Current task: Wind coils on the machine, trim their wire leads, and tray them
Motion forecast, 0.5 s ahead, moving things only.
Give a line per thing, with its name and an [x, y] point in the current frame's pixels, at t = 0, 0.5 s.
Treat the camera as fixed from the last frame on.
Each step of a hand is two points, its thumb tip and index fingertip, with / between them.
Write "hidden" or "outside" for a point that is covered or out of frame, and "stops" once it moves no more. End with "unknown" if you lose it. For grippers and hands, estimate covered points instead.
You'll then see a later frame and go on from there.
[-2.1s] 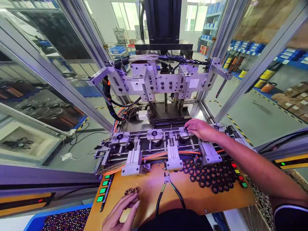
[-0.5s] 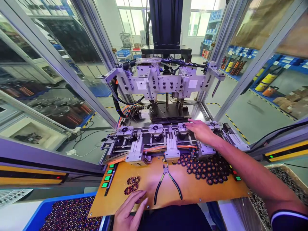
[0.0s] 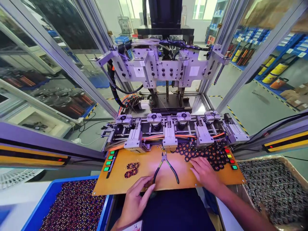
left hand: [153, 186]/[155, 181] [165, 183]/[168, 176]
right hand: [192, 167]/[187, 164] [179, 172]/[176, 175]

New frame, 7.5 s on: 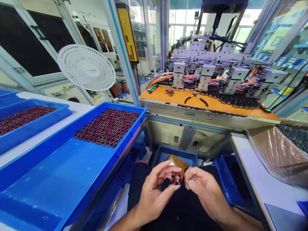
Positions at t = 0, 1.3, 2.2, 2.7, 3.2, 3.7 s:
red wire-wound stator coil: [176, 178] [180, 174] [183, 179] [183, 182] [183, 185] [186, 187]
left hand: [178, 187]/[170, 162] [182, 183]/[183, 169] [185, 189]/[186, 173] [186, 194]/[187, 175] [189, 201]/[188, 182] [188, 204]/[189, 184]
right hand: [186, 182]/[187, 186] [189, 171]/[194, 179] [186, 176]/[189, 179] [188, 178]/[190, 186] [190, 185]/[193, 194] [195, 188]/[191, 190]

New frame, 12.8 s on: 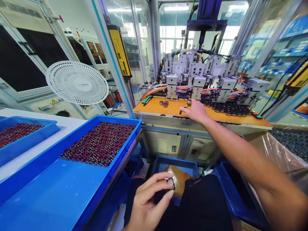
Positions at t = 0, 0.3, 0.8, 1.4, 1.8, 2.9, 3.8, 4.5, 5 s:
green and black cutting pliers: [189, 107] [189, 111] [202, 164] [188, 208] [186, 208] [189, 210] [189, 211] [189, 210] [191, 208]
red wire-wound stator coil: [170, 184] [162, 184] [167, 185] [169, 185] [169, 186] [169, 186] [171, 190] stops
left hand: [170, 193]/[176, 189] [162, 192]/[166, 188] [166, 193]/[170, 188] [168, 193]/[173, 188] [168, 194]/[172, 188] [168, 193]/[173, 188] [167, 199]/[162, 191] [166, 201]/[163, 193] [165, 197]/[164, 187]
right hand: [181, 109]/[190, 104] [184, 116]/[189, 110] [203, 172]/[198, 160] outside/[181, 202] outside/[179, 202] outside/[178, 201] outside/[182, 207] outside/[181, 206] outside/[181, 204]

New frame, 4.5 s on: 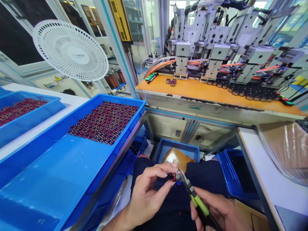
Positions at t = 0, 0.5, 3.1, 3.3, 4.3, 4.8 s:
green and black cutting pliers: [194, 195] [196, 192] hidden [194, 86] [197, 85] [199, 84]
red wire-wound stator coil: [176, 176] [174, 174] [54, 139] [55, 138] hidden hidden
red wire-wound stator coil: [173, 83] [173, 83] [173, 83] [173, 83] [172, 82] [162, 101]
left hand: [170, 184]/[167, 179] [169, 180]/[169, 172] [61, 135]/[55, 135] [61, 134]/[56, 134] [176, 77]/[171, 74] [168, 102]/[157, 93]
right hand: [202, 227]/[185, 190] [196, 216]/[185, 187] unknown

